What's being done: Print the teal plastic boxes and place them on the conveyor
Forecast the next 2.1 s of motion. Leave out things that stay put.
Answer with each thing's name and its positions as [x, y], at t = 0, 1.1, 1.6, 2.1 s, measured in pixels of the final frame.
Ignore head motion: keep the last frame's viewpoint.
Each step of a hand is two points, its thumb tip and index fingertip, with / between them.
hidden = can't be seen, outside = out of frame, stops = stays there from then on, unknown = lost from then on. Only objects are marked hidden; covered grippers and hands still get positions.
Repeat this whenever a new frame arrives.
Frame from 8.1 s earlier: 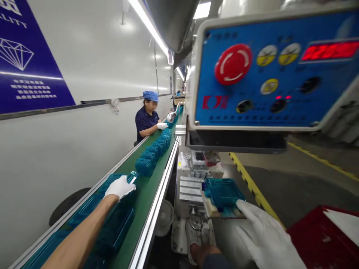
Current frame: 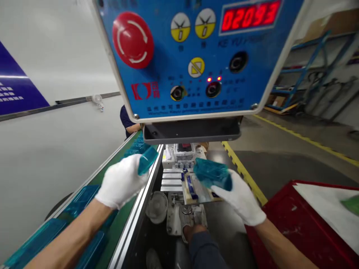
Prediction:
teal plastic box: [213, 174] hidden [124, 170] [125, 170]
teal plastic box: [147, 160] [206, 182] stops
teal plastic box: hidden [112, 202] [112, 202] [115, 190]

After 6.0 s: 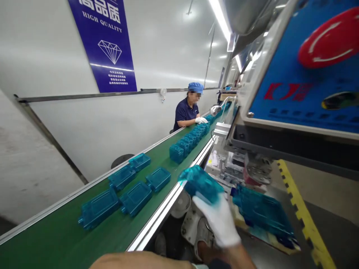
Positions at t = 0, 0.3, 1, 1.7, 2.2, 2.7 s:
teal plastic box: [201, 185] [170, 158] [175, 154] [175, 154] [175, 154] hidden
teal plastic box: [261, 211] [261, 211] [261, 211] outside [221, 189] [169, 159]
teal plastic box: [158, 179] [158, 179] [159, 163] [280, 217] [261, 210] [261, 210]
right hand: [193, 189]/[197, 179] [169, 164]/[172, 158] [278, 252]/[282, 228] outside unknown

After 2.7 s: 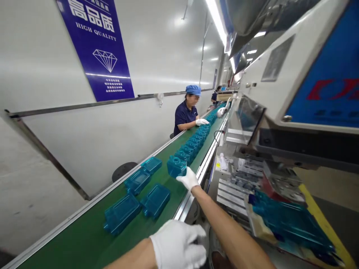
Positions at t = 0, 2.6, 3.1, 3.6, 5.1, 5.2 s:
teal plastic box: [291, 222] [177, 165] [179, 163] [179, 163] [179, 163] hidden
teal plastic box: [156, 200] [156, 200] [156, 200] [291, 219] [181, 174] [176, 167]
teal plastic box: [122, 213] [122, 213] [168, 186] [171, 179] [290, 223] [290, 223]
left hand: [203, 254]/[206, 249] [183, 225]/[183, 217] [168, 184]/[167, 178] [171, 183]/[168, 179] outside [181, 219]/[183, 223]
right hand: [178, 179]/[180, 170] [177, 175]/[179, 169] [201, 210]/[199, 199] [304, 236]/[289, 216] [183, 184]/[184, 176] [178, 177]/[179, 170]

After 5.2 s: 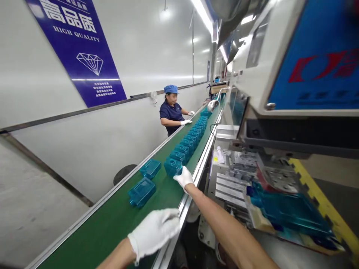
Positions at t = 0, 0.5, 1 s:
teal plastic box: [289, 213] [289, 213] [272, 201]
teal plastic box: [150, 169] [152, 161] [186, 154]
left hand: [178, 220]/[181, 223] [156, 161]/[151, 158] [184, 160]/[179, 148]

